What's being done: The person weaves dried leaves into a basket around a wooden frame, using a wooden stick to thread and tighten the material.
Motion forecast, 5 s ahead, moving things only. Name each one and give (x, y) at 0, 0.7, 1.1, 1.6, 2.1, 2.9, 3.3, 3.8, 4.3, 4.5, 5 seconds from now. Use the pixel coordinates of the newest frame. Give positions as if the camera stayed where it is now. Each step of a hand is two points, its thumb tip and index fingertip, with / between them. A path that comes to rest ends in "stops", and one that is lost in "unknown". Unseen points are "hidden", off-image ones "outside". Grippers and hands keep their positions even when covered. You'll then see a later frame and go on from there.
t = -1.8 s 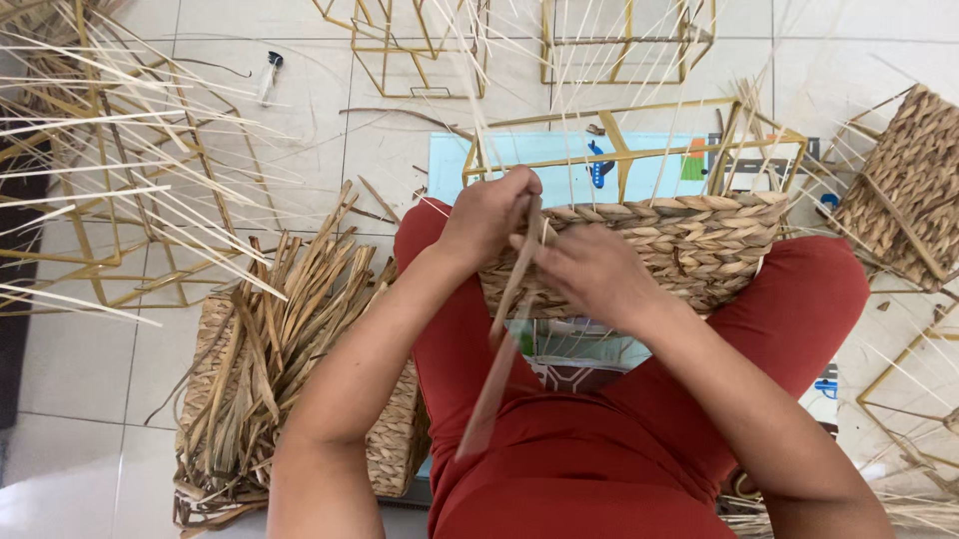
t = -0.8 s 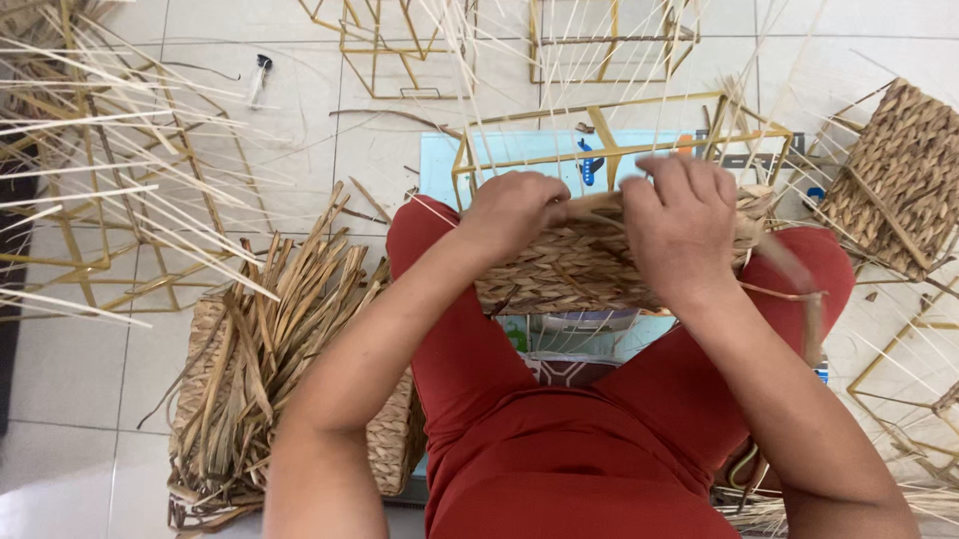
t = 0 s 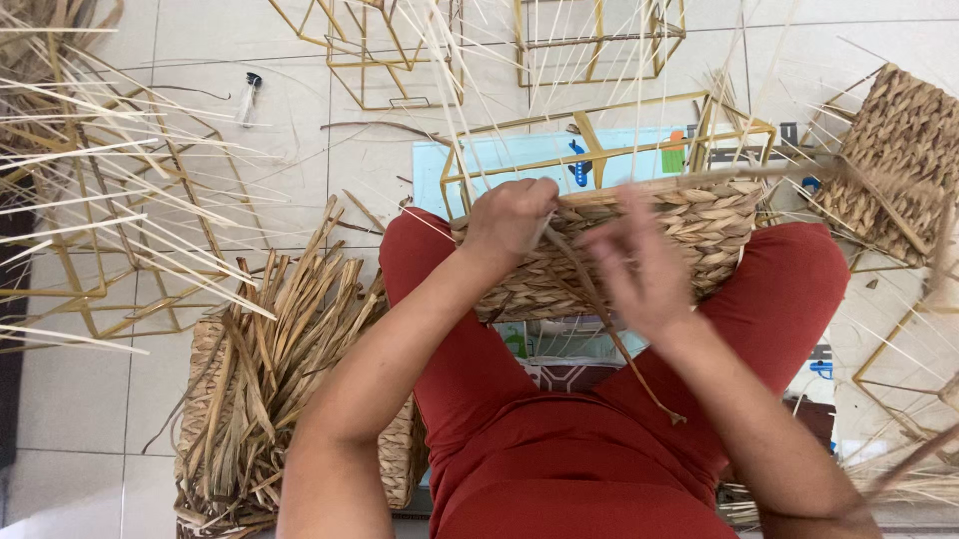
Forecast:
dried leaf strand with thin brown tip: (607, 322) (629, 331) hidden hidden hidden (632, 214) (632, 214) (632, 214) (632, 214) (632, 214) (679, 239)
wide dried leaf strand: (719, 177) (733, 293) (762, 253) (761, 303) (637, 257) (670, 250) (644, 245) (629, 245) (655, 279) (655, 279) (671, 284)
long pale dried leaf strand: hidden hidden hidden hidden hidden hidden hidden hidden (507, 316) (620, 266) hidden
left hand: (554, 205)/(546, 200) (556, 206)/(560, 201) (567, 206)/(571, 191) (561, 213)/(563, 201) (566, 204)/(568, 200) (325, 330)/(319, 327) (306, 334)/(307, 327) (314, 319)/(316, 319) (478, 321)/(483, 304) (460, 321)/(460, 301) (562, 203)/(562, 178)
right hand: (598, 238)/(617, 183) (586, 263)/(578, 219) (607, 220)/(612, 214) (575, 206)/(571, 200) (650, 213)/(661, 201) (721, 234)/(723, 230) (681, 258)/(694, 255) (677, 275)/(684, 267) (553, 318)/(539, 295) (697, 262)/(700, 235) (673, 265)/(668, 248)

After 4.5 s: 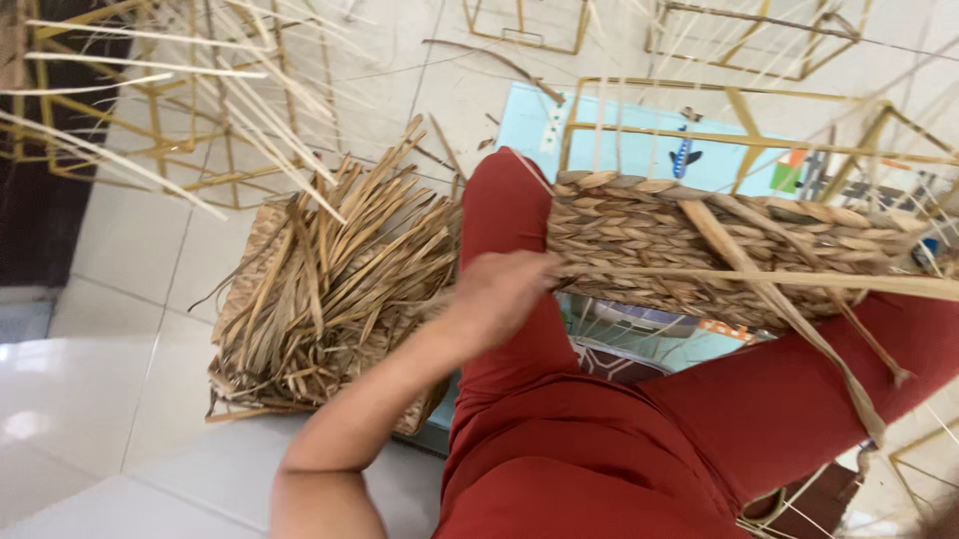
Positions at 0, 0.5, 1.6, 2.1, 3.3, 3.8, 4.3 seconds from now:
partly woven basket on frame: (734, 222) (731, 223) (738, 225) (722, 224) (723, 222) (717, 225) (713, 220)
dried leaf strand with thin brown tip: (824, 277) (817, 268) hidden hidden (724, 337) stops
wide dried leaf strand: (779, 299) (787, 312) (912, 328) (811, 166) (776, 288) (809, 275) (760, 192)
long pale dried leaf strand: (749, 277) hidden (730, 219) (849, 382) hidden (718, 269) (724, 276)
left hand: (554, 285)/(561, 265) (695, 196)/(708, 169) (708, 190)/(706, 171) (705, 184)/(714, 172) (686, 197)/(695, 176) (693, 210)/(700, 198) (690, 199)/(696, 164)
right hand: (833, 297)/(847, 269) (799, 293)/(799, 274) (756, 225)/(763, 229) (696, 245)/(712, 229) (714, 185)/(719, 167) (731, 176)/(738, 174) (794, 204)/(817, 179)

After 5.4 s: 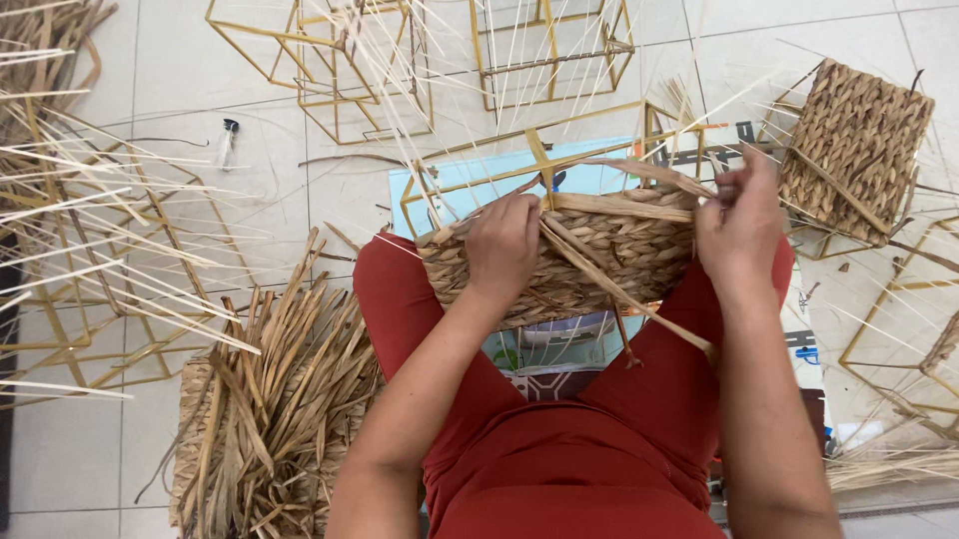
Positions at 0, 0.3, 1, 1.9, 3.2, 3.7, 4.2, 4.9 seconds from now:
dried leaf strand with thin brown tip: (619, 322) (662, 331) hidden hidden hidden hidden hidden hidden
wide dried leaf strand: (629, 207) (678, 189) (609, 190) hidden hidden hidden hidden hidden
long pale dried leaf strand: (622, 292) (647, 294) hidden (667, 242) (629, 192) (728, 190) (615, 206) (739, 218)
left hand: (539, 208)/(533, 205) (542, 199)/(539, 193) (563, 218)/(565, 196) (550, 209)/(545, 193) (561, 216)/(567, 210) (566, 201)/(569, 189) (582, 206)/(583, 191) (582, 197)/(573, 191)
right hand: (718, 204)/(741, 168) (812, 172)/(810, 181) (656, 172)/(660, 177) (593, 193)/(585, 199) (673, 164)/(679, 126) (618, 211)/(620, 205) (640, 202)/(663, 203) (608, 273)/(604, 262)

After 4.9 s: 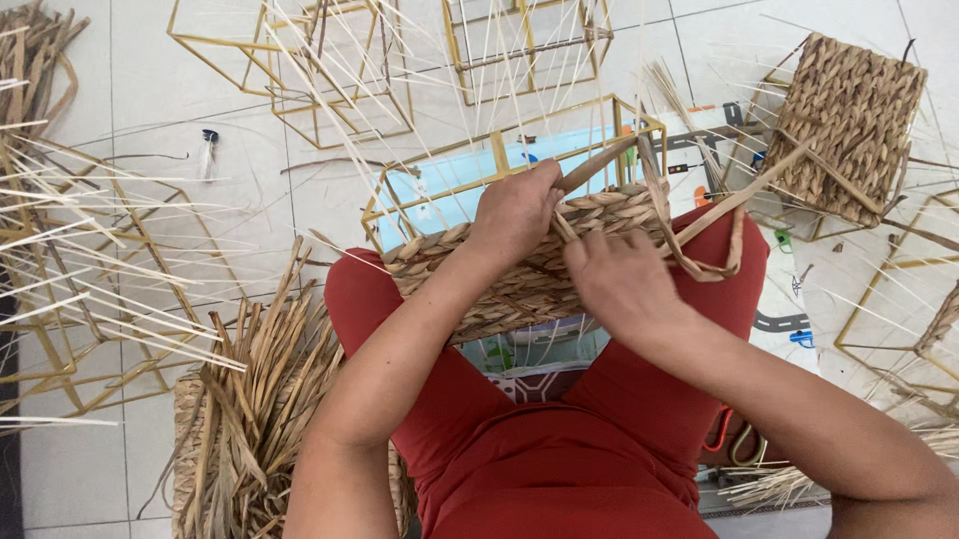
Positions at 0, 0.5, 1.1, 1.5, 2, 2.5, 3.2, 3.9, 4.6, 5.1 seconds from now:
partly woven basket on frame: (521, 232) (523, 231) (519, 228) (508, 233) (512, 242) (509, 251) (514, 257) stops
dried leaf strand with thin brown tip: hidden (629, 274) (621, 273) (608, 296) (594, 309) (600, 313) hidden hidden hidden hidden
long pale dried leaf strand: (719, 207) (715, 169) (610, 174) (608, 194) (605, 217) (601, 220) (678, 229) (656, 221) (677, 356) (758, 324)
left hand: (560, 192)/(550, 186) (566, 197)/(557, 192) (557, 193)/(557, 188) (559, 199)/(549, 203) (551, 202)/(539, 203) (559, 209)/(554, 210) (569, 223)/(565, 217) (579, 226)/(581, 219) (584, 217)/(592, 199) (593, 219)/(591, 212)
right hand: (590, 269)/(586, 258) (669, 212)/(661, 201) (678, 188)/(694, 138) (645, 199)/(667, 179) (663, 227)/(656, 232) (612, 279)/(629, 252) (738, 203)/(759, 165) (610, 266)/(583, 259) (603, 293)/(630, 264) (627, 209)/(623, 171)

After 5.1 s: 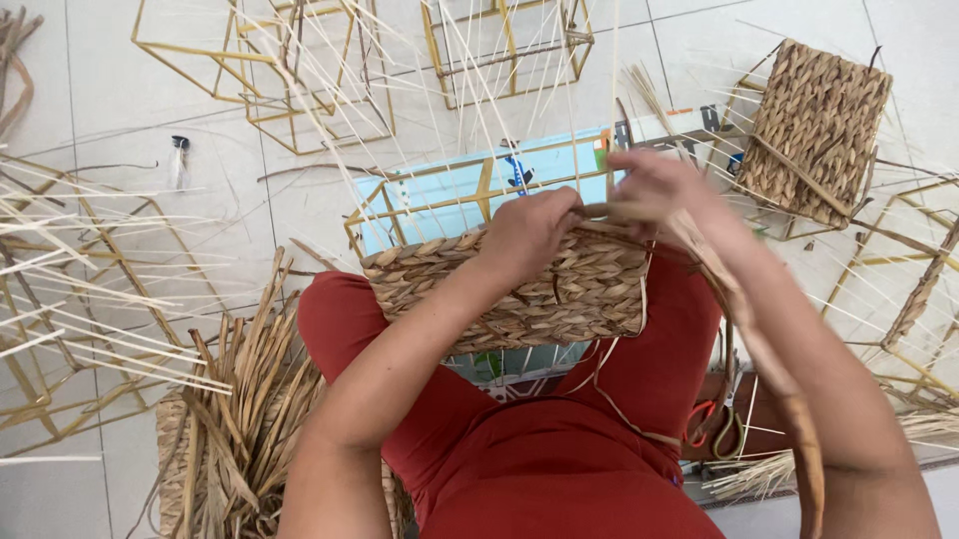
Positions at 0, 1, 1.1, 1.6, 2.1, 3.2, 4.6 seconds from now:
long pale dried leaf strand: (742, 314) (611, 220) (617, 221) (616, 231) (649, 291) (672, 208) (592, 276)
left hand: (578, 217)/(575, 210) (582, 211)/(573, 217) (577, 205)/(572, 200) (598, 226)/(606, 216) (590, 219)/(588, 212) (611, 193)/(609, 189) (612, 192)/(606, 185)
right hand: (611, 206)/(605, 168) (638, 215)/(650, 206) (643, 233)/(654, 226) (642, 250)/(650, 240) (612, 210)/(599, 183) (651, 261)/(659, 230) (628, 185)/(619, 155)

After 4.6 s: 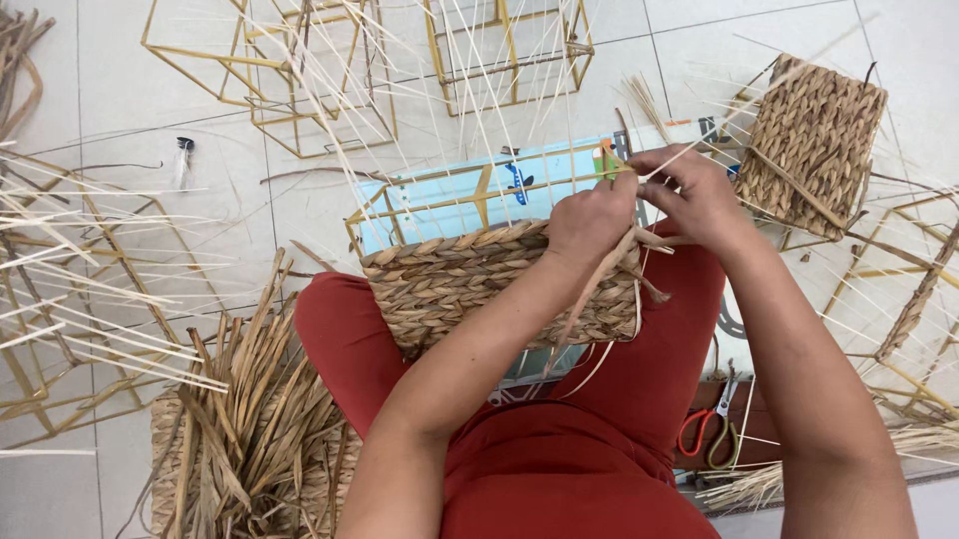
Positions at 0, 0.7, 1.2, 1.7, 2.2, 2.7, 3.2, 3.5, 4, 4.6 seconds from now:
partly woven basket on frame: (499, 258) hidden hidden (487, 277) (465, 296) (507, 317) (613, 404) (648, 454) (627, 404) (429, 479)
thin pale wooden stick: hidden hidden hidden hidden hidden hidden hidden hidden (274, 351) (468, 324)
left hand: (624, 195)/(618, 188) (712, 224)/(715, 177) (214, 335)/(218, 329) (307, 473)/(310, 476) (277, 467)/(276, 464) (323, 382)/(323, 379) (330, 354)/(332, 352) (343, 370)/(341, 362) (285, 352)/(281, 349) (409, 360)/(405, 360)

